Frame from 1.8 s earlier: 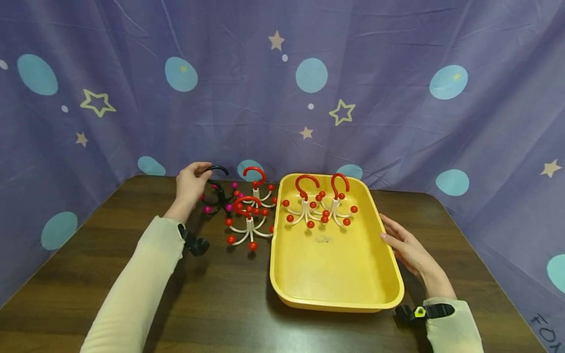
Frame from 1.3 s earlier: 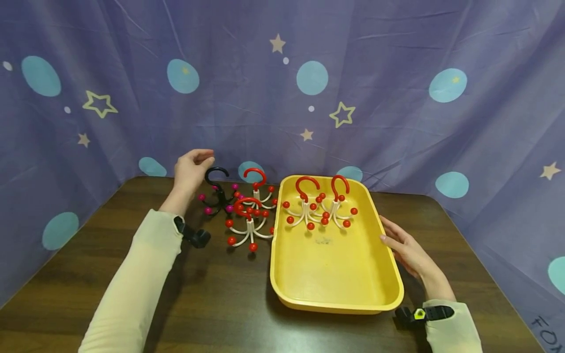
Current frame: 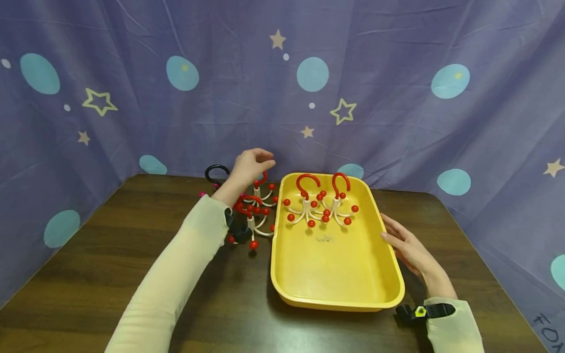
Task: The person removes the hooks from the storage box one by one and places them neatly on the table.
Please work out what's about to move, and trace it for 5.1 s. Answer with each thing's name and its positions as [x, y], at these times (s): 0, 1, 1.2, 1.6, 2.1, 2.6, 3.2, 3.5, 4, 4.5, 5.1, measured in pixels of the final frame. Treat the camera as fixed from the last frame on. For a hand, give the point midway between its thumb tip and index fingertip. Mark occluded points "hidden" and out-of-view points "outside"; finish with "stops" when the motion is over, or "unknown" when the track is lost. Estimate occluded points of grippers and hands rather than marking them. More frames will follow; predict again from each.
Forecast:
white multi-prong hanger with red hook: [306, 203] [306, 203] [308, 203] [308, 204] [308, 204] [307, 201] [304, 194] [300, 188] [294, 185] [282, 174] [258, 171]
left hand: [267, 159] [301, 175] [305, 176] [306, 177] [303, 178] [302, 173] [301, 165] [297, 159] [293, 153] [279, 137] [253, 129]

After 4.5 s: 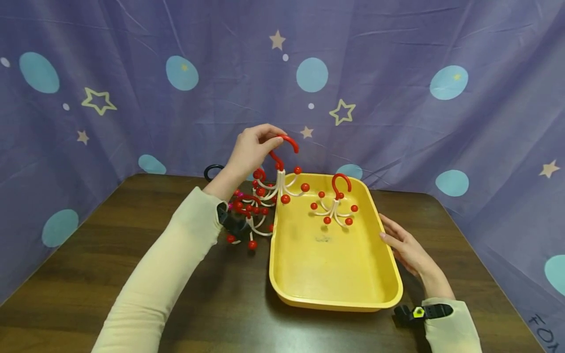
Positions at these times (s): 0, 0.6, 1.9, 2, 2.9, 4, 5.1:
white multi-prong hanger with red hook: [281, 175] [257, 171] [206, 183] [205, 187] [201, 209] [199, 217] [199, 218]
left hand: [279, 137] [253, 129] [197, 145] [194, 149] [189, 177] [186, 187] [222, 167]

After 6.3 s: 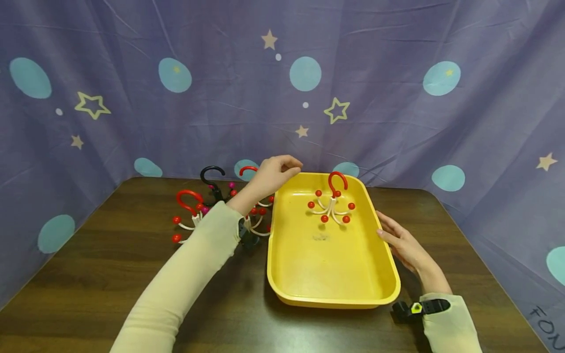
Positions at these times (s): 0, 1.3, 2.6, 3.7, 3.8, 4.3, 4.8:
white multi-prong hanger with red hook: [333, 201] [333, 201] [331, 203] [324, 204] [323, 203] [317, 203] [305, 205]
left hand: [296, 169] [334, 172] [331, 179] [326, 176] [325, 175] [316, 172] [303, 172]

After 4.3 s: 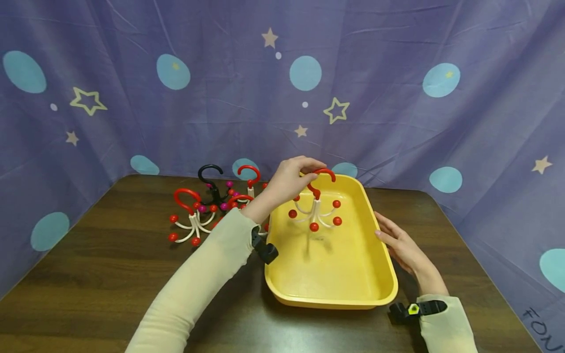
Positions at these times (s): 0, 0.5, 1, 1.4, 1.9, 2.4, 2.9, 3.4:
white multi-prong hanger with red hook: [316, 203] [304, 205] [285, 208] [264, 210] [248, 223] [229, 232] [217, 236] [219, 241]
left hand: [316, 172] [303, 172] [282, 173] [258, 173] [240, 184] [219, 195] [206, 202] [207, 211]

